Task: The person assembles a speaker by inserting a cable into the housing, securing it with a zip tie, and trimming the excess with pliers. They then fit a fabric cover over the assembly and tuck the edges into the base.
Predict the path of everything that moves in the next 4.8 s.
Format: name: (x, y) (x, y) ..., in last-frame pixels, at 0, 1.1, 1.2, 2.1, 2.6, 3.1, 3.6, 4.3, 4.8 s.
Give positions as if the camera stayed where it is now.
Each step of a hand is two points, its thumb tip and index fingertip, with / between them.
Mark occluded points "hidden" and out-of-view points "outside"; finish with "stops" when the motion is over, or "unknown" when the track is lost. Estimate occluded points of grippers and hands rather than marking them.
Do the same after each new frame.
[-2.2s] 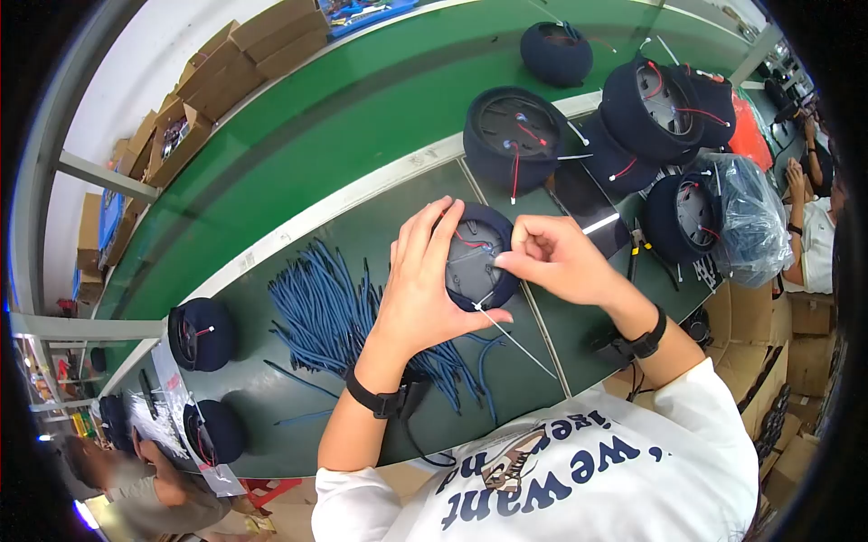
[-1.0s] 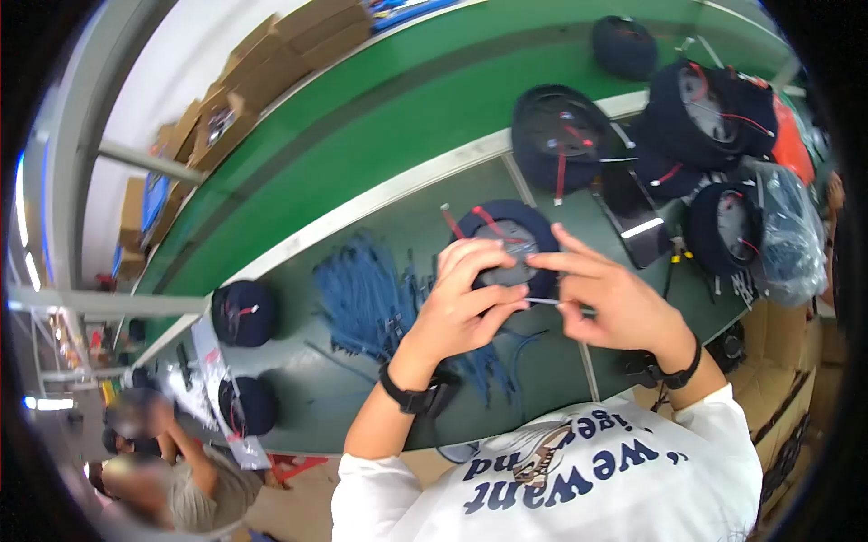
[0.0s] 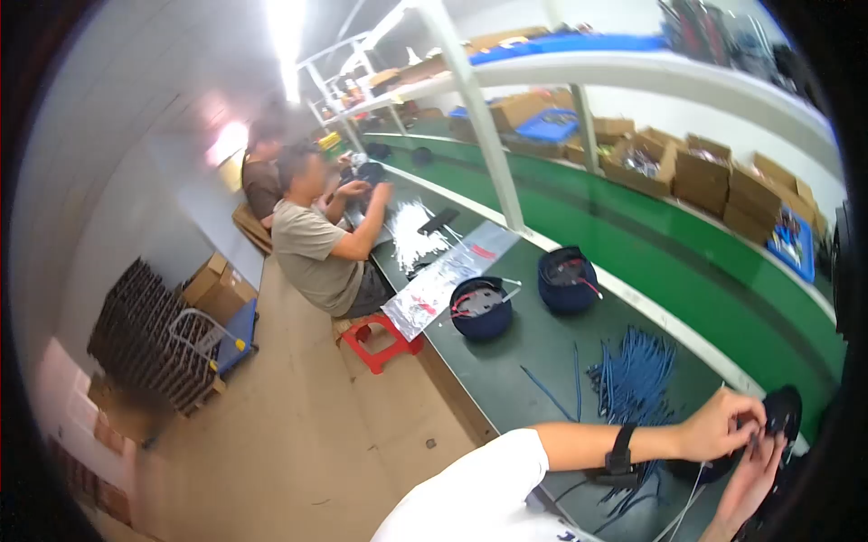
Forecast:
navy fabric-covered speaker housing: (708, 454) (709, 444) (707, 443) (744, 455) (767, 454) (772, 453) (776, 444) (762, 342) (800, 366)
short blue braided cord: hidden hidden hidden (748, 484) (731, 490) (715, 495) (716, 495) hidden hidden
left hand: (750, 427)/(755, 422) (739, 442)/(740, 437) (739, 440)/(741, 436) (668, 479)/(736, 433) (701, 471)/(741, 450) (711, 466)/(742, 449) (715, 461)/(738, 452) (732, 336)/(736, 276) (756, 456)/(761, 453)
right hand: (782, 440)/(780, 419) (744, 457)/(747, 450) (742, 458)/(743, 453) (736, 473)/(742, 463) (702, 498)/(710, 492) (711, 484)/(717, 480) (717, 477)/(727, 467) (696, 481)/(703, 481) (770, 469)/(776, 455)

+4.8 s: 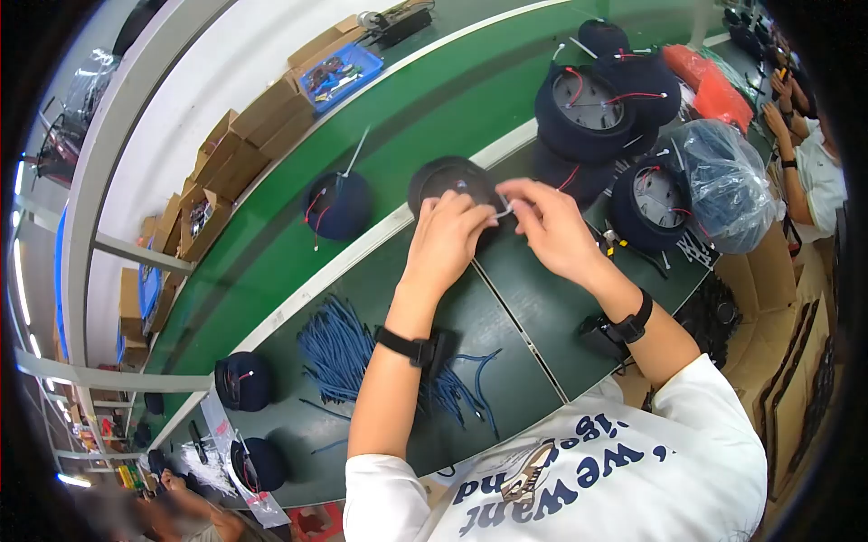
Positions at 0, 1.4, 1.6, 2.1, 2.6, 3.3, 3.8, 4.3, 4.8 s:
navy fabric-covered speaker housing: (454, 198) (403, 264) (410, 261) (437, 273) (437, 275) (434, 280) (442, 286) stops
left hand: (489, 223)/(489, 214) (450, 297)/(446, 284) (438, 294)/(434, 286) (441, 326)/(399, 235) (452, 313)/(388, 231) (416, 336)/(396, 244) (422, 279)/(440, 272) (402, 315)/(408, 301) (454, 329)/(454, 314)
right hand: (517, 205)/(502, 193) (458, 294)/(454, 289) (477, 266)/(480, 263) (469, 313)/(447, 221) (468, 327)/(443, 226) (476, 282)/(444, 227) (462, 271)/(441, 264) (487, 341)/(476, 305) (477, 350)/(487, 337)

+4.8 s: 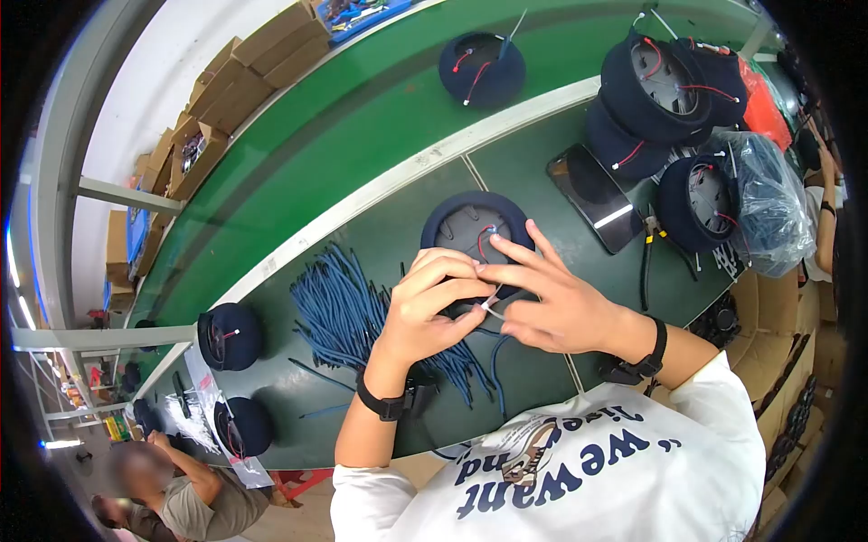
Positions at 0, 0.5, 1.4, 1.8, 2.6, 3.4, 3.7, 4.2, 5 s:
navy fabric-covered speaker housing: (476, 247) (472, 249) (471, 252) (468, 257) (464, 272) (467, 262) (483, 250) stops
left hand: (483, 304)/(487, 288) (506, 303)/(510, 286) (446, 263)/(442, 228) (379, 301)/(372, 292) (498, 281)/(403, 205) (500, 292)/(430, 232) (493, 286)/(455, 251) (495, 292)/(456, 241) (474, 266)/(447, 216)
right hand: (506, 331)/(518, 318) (526, 300)/(540, 296) (499, 242)/(491, 213) (545, 382)/(533, 370) (428, 267)/(453, 262) (446, 258)/(476, 234) (505, 219)/(509, 195) (505, 235)/(477, 206) (498, 250)/(475, 198)

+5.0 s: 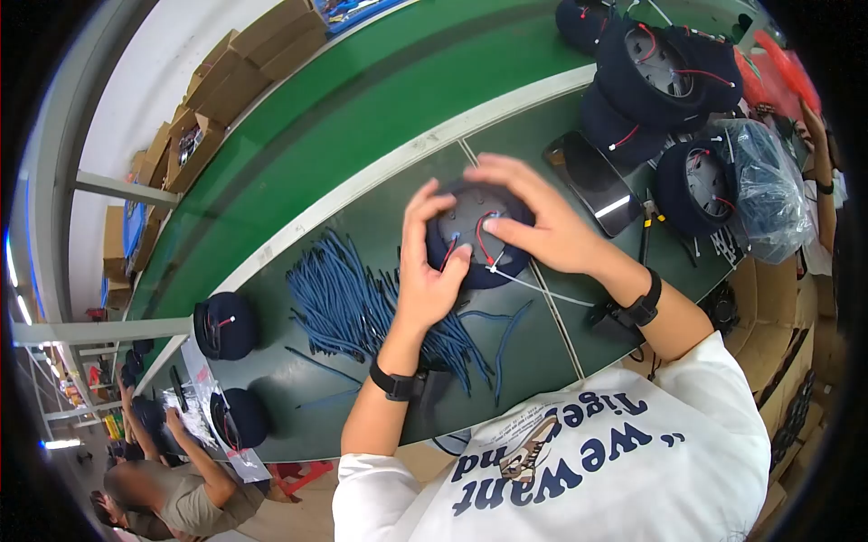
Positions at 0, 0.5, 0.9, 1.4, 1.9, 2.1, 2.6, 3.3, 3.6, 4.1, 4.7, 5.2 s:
navy fabric-covered speaker housing: (480, 233) (478, 232) (478, 232) (478, 232) (478, 232) (478, 232) (478, 230) (494, 235) (481, 236) (480, 229) (469, 224) (374, 114)
short blue braided cord: (500, 347) (489, 316) (512, 290) (488, 223) (507, 216) (515, 213) (532, 207) (571, 303) (547, 303) (544, 289) (532, 279) hidden
left hand: (472, 247)/(444, 197) (499, 373)/(484, 355) (451, 328)/(471, 315) (468, 221)/(464, 188) (483, 241)/(466, 232) (489, 244)/(466, 236) (459, 313)/(460, 201) (507, 283)/(487, 240) (483, 280)/(468, 262) (475, 279)/(474, 267) (475, 266)/(468, 258) (410, 140)/(324, 102)
right hand: (496, 230)/(473, 177) (515, 371)/(503, 362) (563, 296)/(543, 313) (510, 222)/(501, 191) (503, 234)/(492, 226) (518, 233)/(504, 222) (532, 211)/(517, 192) (546, 282)/(539, 265) (524, 288)/(521, 271) (522, 277)/(516, 266) (506, 272)/(504, 255) (508, 312)/(508, 296)

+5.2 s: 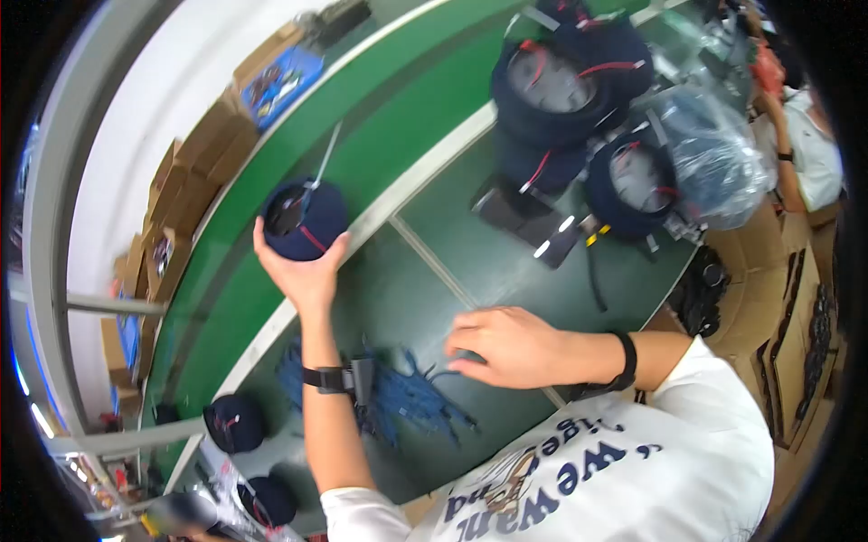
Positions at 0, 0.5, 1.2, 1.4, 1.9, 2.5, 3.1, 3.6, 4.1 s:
navy fabric-covered speaker housing: (304, 220) (307, 200) stops
navy fabric-covered speaker housing: (549, 91) (514, 102) (444, 277) (449, 270) (449, 269) (449, 268) (450, 267) (450, 272) (457, 280)
left hand: (342, 233)/(259, 217) (373, 251)/(286, 188) (438, 356)/(426, 322) (467, 345)/(469, 324) (475, 338)/(472, 327) (476, 342)/(474, 331) (475, 336)/(470, 323) (477, 339)/(481, 320) (469, 346)/(391, 270)
right hand: (462, 371)/(459, 357) (574, 163)/(564, 136) (515, 298)/(487, 285) (508, 332)/(492, 318) (510, 332)/(486, 313) (510, 333)/(484, 316) (498, 325)/(486, 308) (518, 322)/(517, 320) (506, 317)/(466, 216)

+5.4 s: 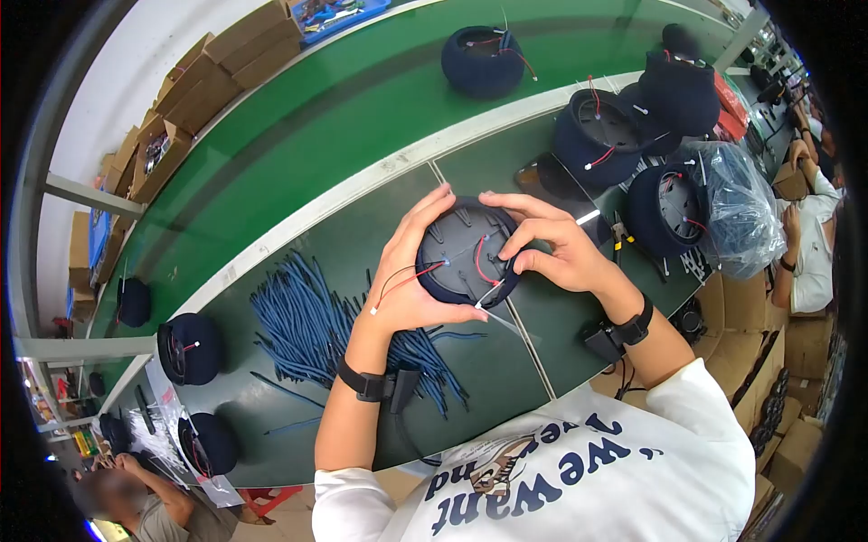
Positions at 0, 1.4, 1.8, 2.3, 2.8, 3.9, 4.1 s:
navy fabric-covered speaker housing: (468, 255) (468, 256) (467, 259) (462, 259) (460, 261) (463, 273) (462, 274)
left hand: (476, 309)/(453, 201) (446, 306)/(446, 287) (447, 288)/(442, 251) (435, 320)/(392, 260) (479, 314)/(483, 305) (440, 265)/(445, 250) (423, 266)/(424, 223)
right hand: (513, 269)/(509, 258) (492, 318)/(472, 189) (494, 323)/(467, 202) (504, 313)/(519, 271) (522, 324)/(530, 324) (487, 237)/(457, 215) (491, 224)/(467, 196)

